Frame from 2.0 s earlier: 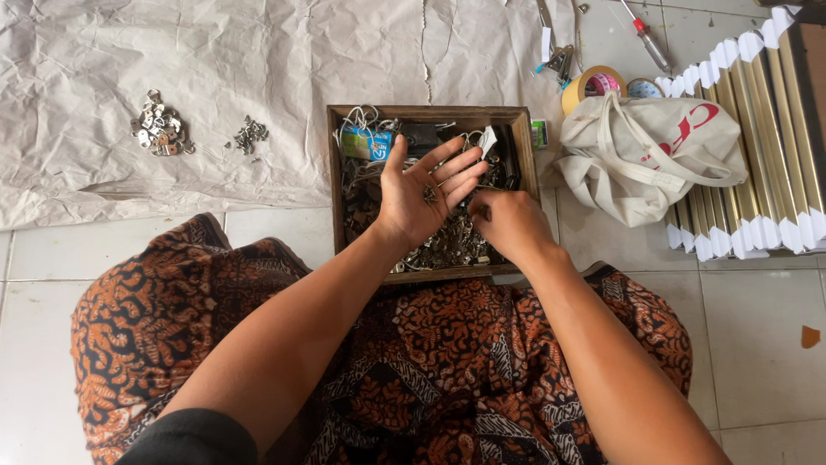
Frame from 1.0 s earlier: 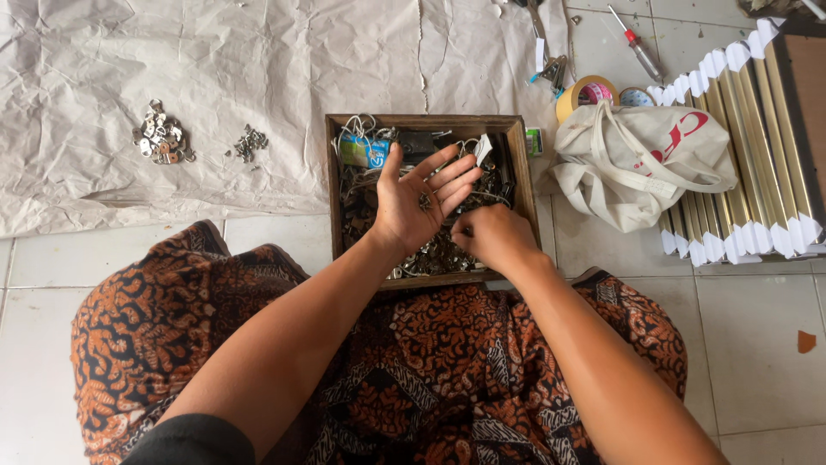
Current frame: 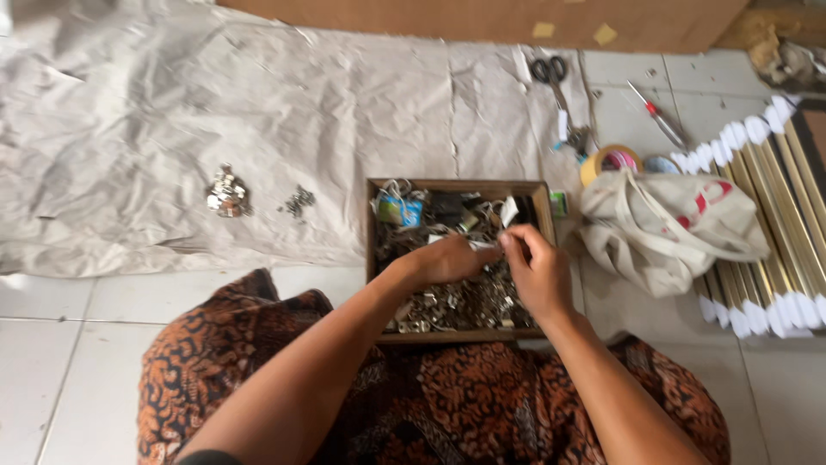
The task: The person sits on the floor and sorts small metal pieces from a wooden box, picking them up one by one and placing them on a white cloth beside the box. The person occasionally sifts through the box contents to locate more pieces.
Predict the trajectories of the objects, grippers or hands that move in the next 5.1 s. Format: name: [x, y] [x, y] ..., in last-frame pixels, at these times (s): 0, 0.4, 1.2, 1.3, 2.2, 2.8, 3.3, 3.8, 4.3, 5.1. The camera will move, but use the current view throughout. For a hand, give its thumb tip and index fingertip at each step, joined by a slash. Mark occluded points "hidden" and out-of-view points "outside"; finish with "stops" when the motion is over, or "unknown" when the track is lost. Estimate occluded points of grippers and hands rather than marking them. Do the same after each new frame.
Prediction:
left hand: [495, 247]/[473, 276] [288, 173]/[293, 191] [295, 140]/[294, 158] [331, 135]/[326, 136] [428, 276]/[429, 271] [419, 262]/[422, 261] [434, 279]/[429, 274] [436, 315]/[441, 298] [432, 306]/[448, 309] [432, 293]/[425, 290]
right hand: [506, 238]/[503, 239] [345, 192]/[339, 189] [438, 228]/[434, 212] [488, 248]/[484, 234] [488, 300]/[488, 288] [492, 287]/[488, 284] [464, 296]/[470, 297] [508, 294]/[511, 285] [471, 298]/[467, 287] [489, 306]/[492, 300]

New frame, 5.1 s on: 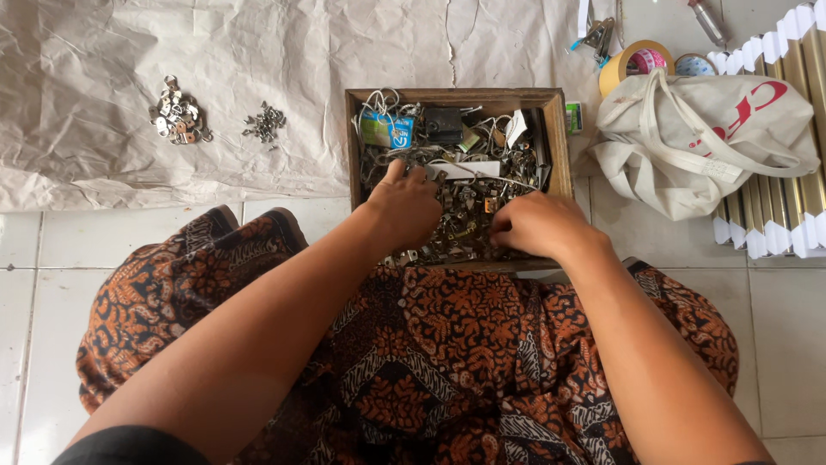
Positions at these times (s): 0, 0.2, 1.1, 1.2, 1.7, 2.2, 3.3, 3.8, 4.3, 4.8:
left hand: [428, 227]/[419, 224] [438, 226]/[444, 214] [428, 235]/[425, 216] [432, 238]/[427, 220] [432, 236]/[430, 224] [427, 219]/[427, 212] [417, 217]/[430, 195] [424, 201]/[437, 173] [429, 211]/[432, 193] [428, 224]/[438, 210]
right hand: [492, 239]/[495, 232] [501, 239]/[506, 236] [518, 208]/[504, 205] [516, 208]/[507, 213] [512, 220]/[505, 220] [492, 220]/[500, 217] [482, 227]/[504, 226] [497, 193]/[477, 181] [479, 222]/[485, 212] [469, 213]/[463, 197]

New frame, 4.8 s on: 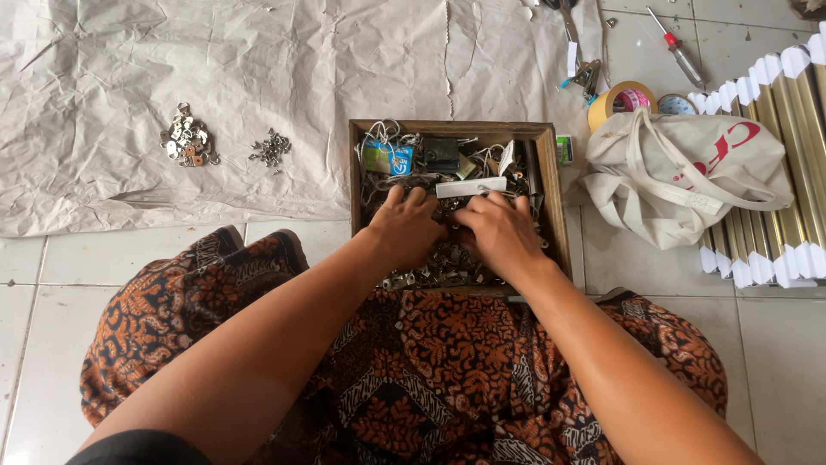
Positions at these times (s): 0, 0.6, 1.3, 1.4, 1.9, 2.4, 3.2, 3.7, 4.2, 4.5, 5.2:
left hand: [427, 249]/[437, 235] [428, 260]/[434, 239] [432, 253]/[437, 239] [434, 255]/[441, 239] [353, 144]/[375, 140] [391, 131]/[439, 141] [404, 139]/[471, 154] [434, 187]/[444, 143] [429, 169]/[455, 146] [427, 160]/[457, 146] [422, 157]/[456, 146]
right hand: [466, 239]/[461, 223] [466, 230]/[466, 226] [468, 230]/[469, 225] [469, 235]/[473, 232] [465, 238]/[472, 237] [462, 247]/[470, 250] [506, 161]/[501, 167] [484, 221]/[474, 217] [482, 225]/[481, 228] [480, 217]/[468, 215] [474, 217]/[463, 216]

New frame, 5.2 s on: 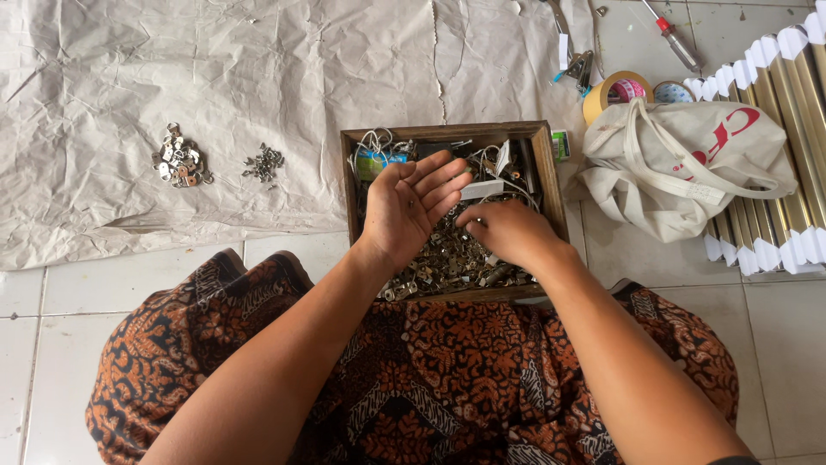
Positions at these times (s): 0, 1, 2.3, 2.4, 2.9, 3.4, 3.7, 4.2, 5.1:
right hand: [472, 223]/[461, 222] [459, 228]/[456, 231] [454, 228]/[450, 231] [469, 216]/[470, 220] [477, 226]/[479, 232] [465, 230]/[456, 230] [460, 207]/[448, 196] [447, 231]/[442, 233] [461, 229]/[456, 231]

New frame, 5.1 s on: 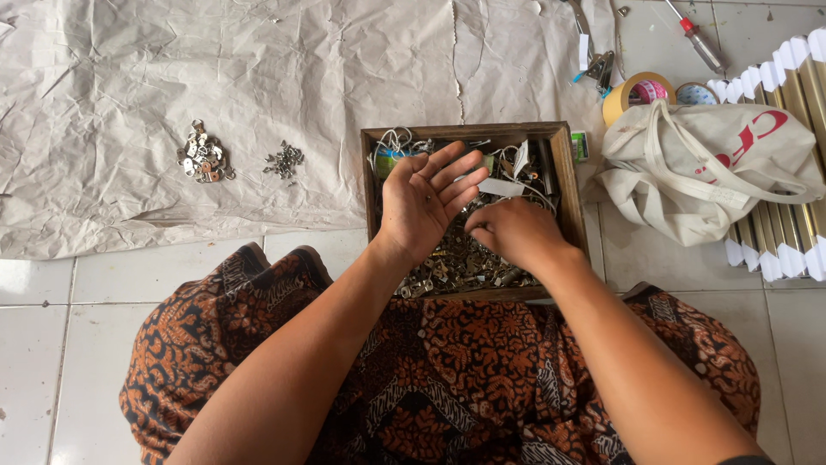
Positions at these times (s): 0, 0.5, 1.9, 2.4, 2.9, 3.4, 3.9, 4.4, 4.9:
left hand: [426, 159]/[461, 144] [425, 159]/[461, 145] [425, 160]/[460, 145] [425, 160]/[459, 144] [420, 161]/[451, 147] [404, 153]/[444, 138] [400, 150]/[442, 139] stops
right hand: [478, 229]/[473, 231] [467, 236]/[467, 239] [474, 231]/[469, 233] [467, 241]/[463, 246] [483, 185]/[487, 193] [456, 230]/[450, 225] stops

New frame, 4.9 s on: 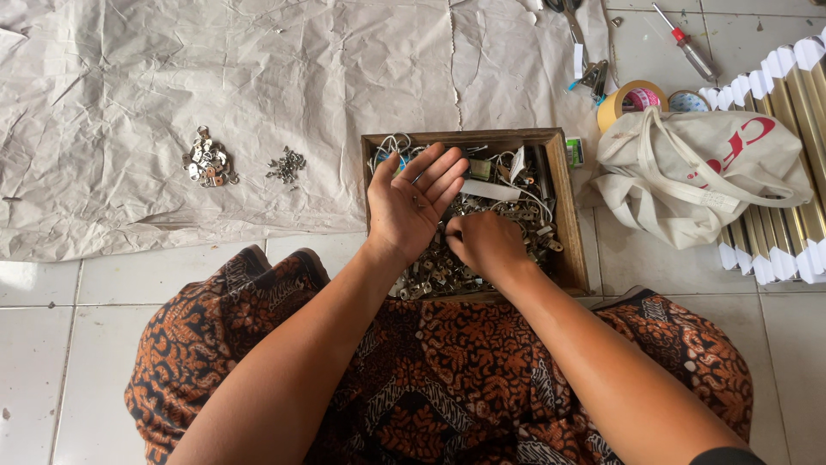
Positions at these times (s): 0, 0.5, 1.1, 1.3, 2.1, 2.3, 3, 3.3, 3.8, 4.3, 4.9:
left hand: [398, 154]/[441, 146] [398, 154]/[442, 146] [398, 154]/[442, 147] [398, 154]/[442, 147] [400, 157]/[452, 154] [390, 154]/[441, 149] [386, 153]/[440, 149] [388, 157]/[452, 154] [382, 150]/[451, 144] [371, 147]/[433, 137] [374, 146]/[436, 139]
right hand: [452, 236]/[446, 233] [449, 246]/[450, 246] [445, 256]/[453, 254] [451, 232]/[458, 237] [474, 177]/[463, 172] [478, 205]/[469, 199] [448, 226]/[453, 236] [477, 205]/[469, 211] [473, 220]/[474, 220] [449, 248]/[454, 250] [442, 255]/[451, 244]

